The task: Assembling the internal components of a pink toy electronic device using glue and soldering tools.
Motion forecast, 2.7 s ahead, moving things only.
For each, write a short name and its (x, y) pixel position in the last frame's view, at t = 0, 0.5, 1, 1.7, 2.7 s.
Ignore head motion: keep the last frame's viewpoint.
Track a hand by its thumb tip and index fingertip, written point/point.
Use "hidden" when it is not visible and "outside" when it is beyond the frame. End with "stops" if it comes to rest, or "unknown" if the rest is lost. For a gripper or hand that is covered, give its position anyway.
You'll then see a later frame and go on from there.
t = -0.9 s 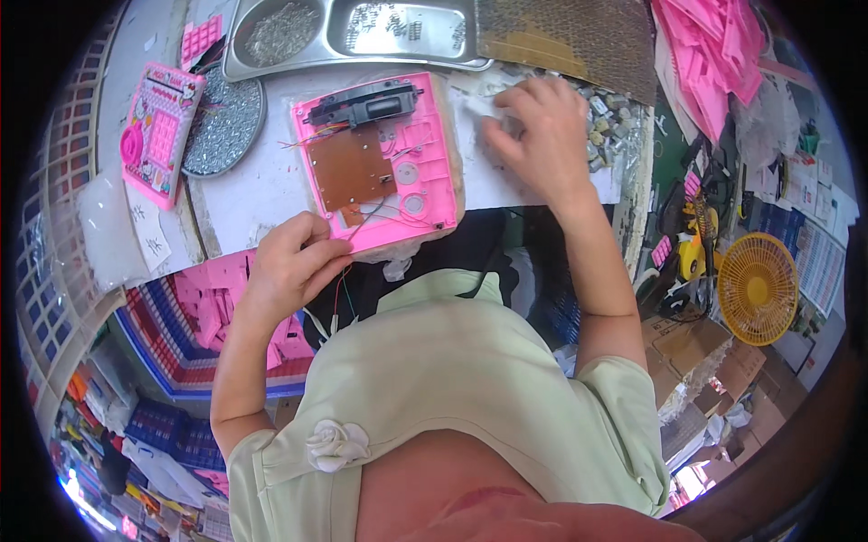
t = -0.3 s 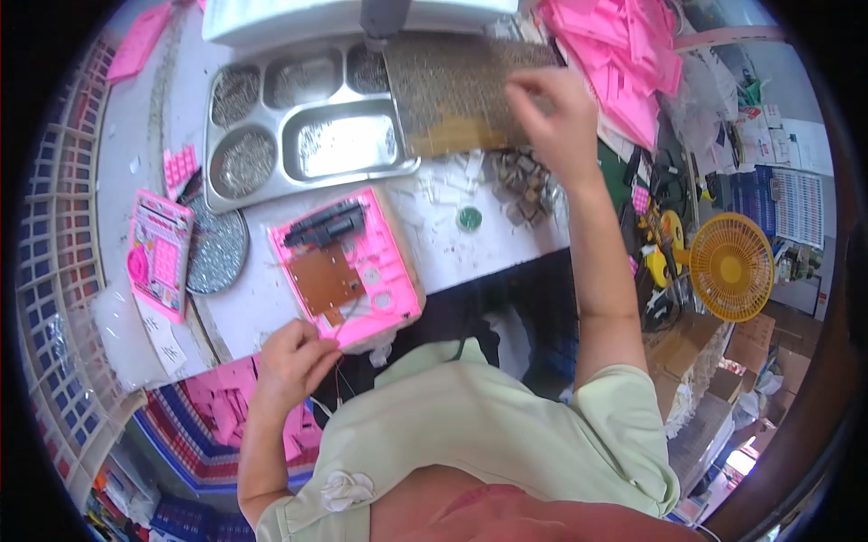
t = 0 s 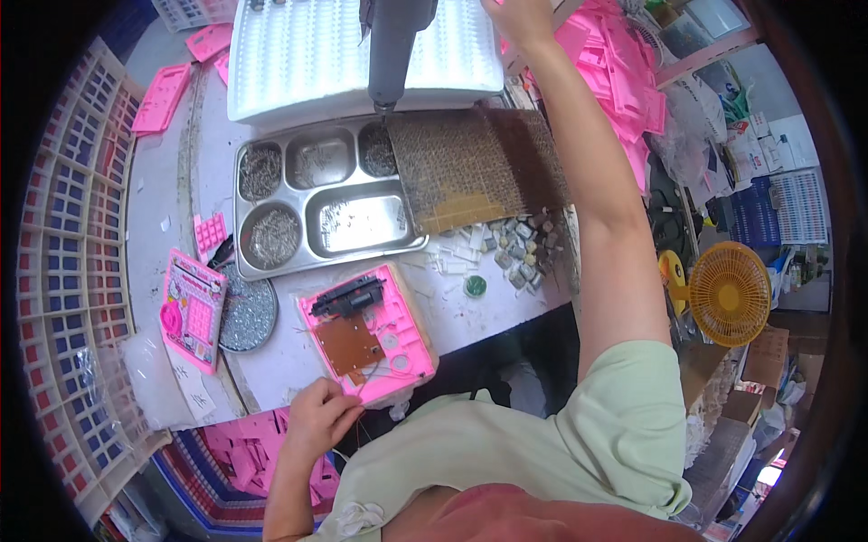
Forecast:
left hand: (360, 413)/(353, 404) (360, 410)/(352, 403) (359, 408)/(353, 400) (358, 410)/(352, 400) (342, 240)/(334, 228)
right hand: outside outside (405, 350)/(400, 341) (412, 368)/(401, 359) (453, 275)/(459, 254)

